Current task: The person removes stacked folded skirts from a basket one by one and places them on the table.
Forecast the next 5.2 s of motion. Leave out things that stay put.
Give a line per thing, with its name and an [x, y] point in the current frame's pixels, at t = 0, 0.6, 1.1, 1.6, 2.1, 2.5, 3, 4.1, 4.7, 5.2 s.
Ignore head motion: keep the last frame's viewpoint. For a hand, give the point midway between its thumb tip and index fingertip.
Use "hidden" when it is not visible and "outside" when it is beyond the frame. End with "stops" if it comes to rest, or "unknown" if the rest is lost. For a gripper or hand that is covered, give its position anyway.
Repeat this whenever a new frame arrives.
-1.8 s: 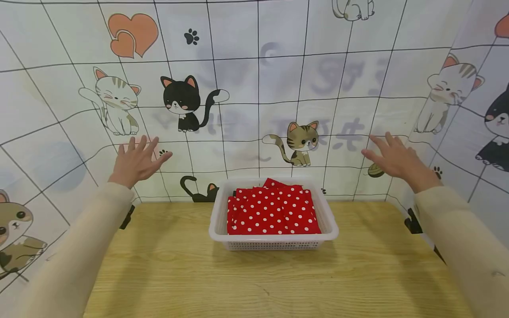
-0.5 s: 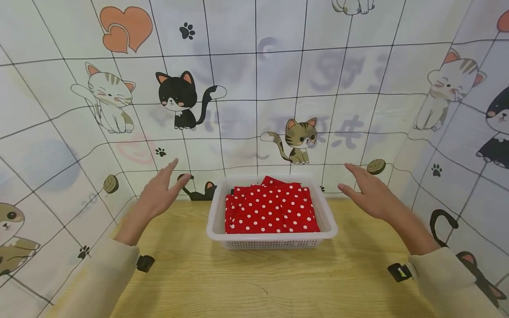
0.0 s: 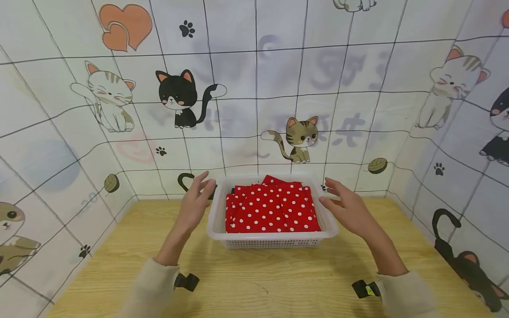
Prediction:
red polka-dot skirt: [271, 208] [271, 208] [271, 208] [272, 207] [271, 208] [271, 205] [272, 200] [230, 217] [200, 211] [181, 205]
left hand: [214, 177] [237, 188] [244, 194] [246, 193] [246, 196] [246, 194] [245, 188] [203, 202] [173, 198] [152, 193]
right hand: [325, 189] [305, 195] [297, 204] [298, 196] [297, 197] [298, 191] [301, 187] [267, 208] [239, 203] [222, 195]

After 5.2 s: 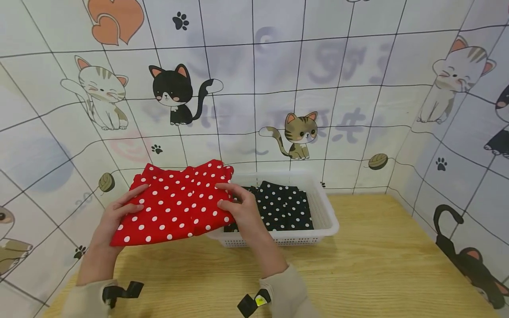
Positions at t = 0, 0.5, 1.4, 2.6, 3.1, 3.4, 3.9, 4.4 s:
red polka-dot skirt: [177, 204] [163, 205] [145, 213] [147, 231] [158, 235] [157, 237] [162, 231] [156, 232]
left hand: [147, 193] [133, 193] [113, 199] [123, 217] [135, 231] unknown
right hand: [220, 194] [206, 201] [186, 216] [179, 236] [186, 247] [188, 260] [188, 264] [189, 267]

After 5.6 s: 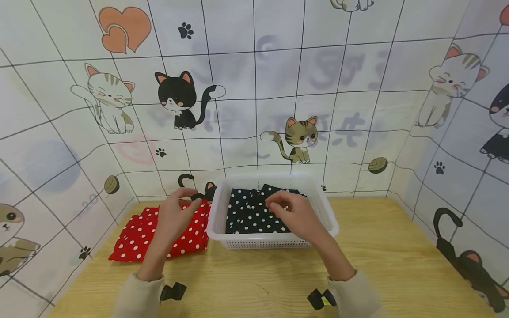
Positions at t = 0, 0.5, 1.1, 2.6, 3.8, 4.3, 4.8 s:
left hand: [200, 196] [226, 193] [241, 191] [246, 202] stops
right hand: [271, 205] [306, 190] [305, 194] [300, 206] [299, 206] [296, 205] [298, 198]

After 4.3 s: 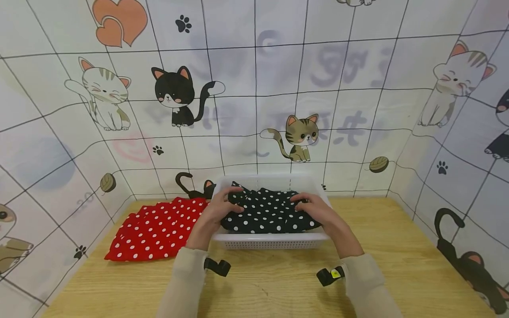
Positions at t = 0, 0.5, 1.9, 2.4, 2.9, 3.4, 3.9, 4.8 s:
black polka-dot skirt: [270, 211] [270, 208] [275, 206] [278, 211] [279, 226] [280, 244] [280, 265] [283, 276]
left hand: [245, 200] [246, 197] [248, 194] [250, 198] [248, 210] [249, 231] [250, 252] [244, 266]
right hand: [296, 205] [298, 197] [305, 186] [308, 189] [310, 202] [316, 217] [321, 238] [327, 252]

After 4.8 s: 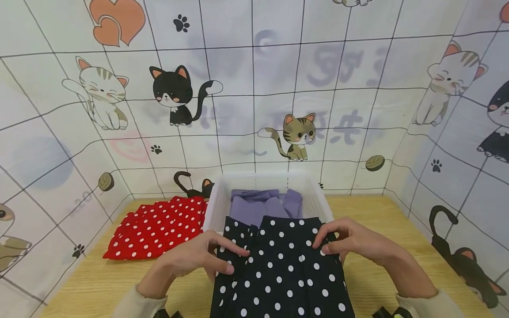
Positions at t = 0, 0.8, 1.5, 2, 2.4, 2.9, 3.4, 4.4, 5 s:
black polka-dot skirt: [281, 273] [279, 285] [276, 288] stops
left hand: [242, 263] [236, 290] [236, 291] [234, 290] [234, 288] [231, 282] [228, 277] [226, 224] [227, 184]
right hand: [324, 249] [320, 272] [313, 274] [315, 275] [322, 277] [328, 275] [327, 273] [331, 222] [314, 192]

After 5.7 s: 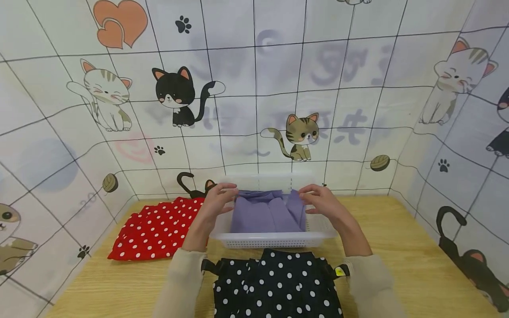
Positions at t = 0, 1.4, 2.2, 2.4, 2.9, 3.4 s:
left hand: [241, 188] [255, 209] [251, 203] [254, 205] [255, 202] [253, 192]
right hand: [303, 195] [295, 212] [288, 216] [289, 214] [291, 209] [294, 198]

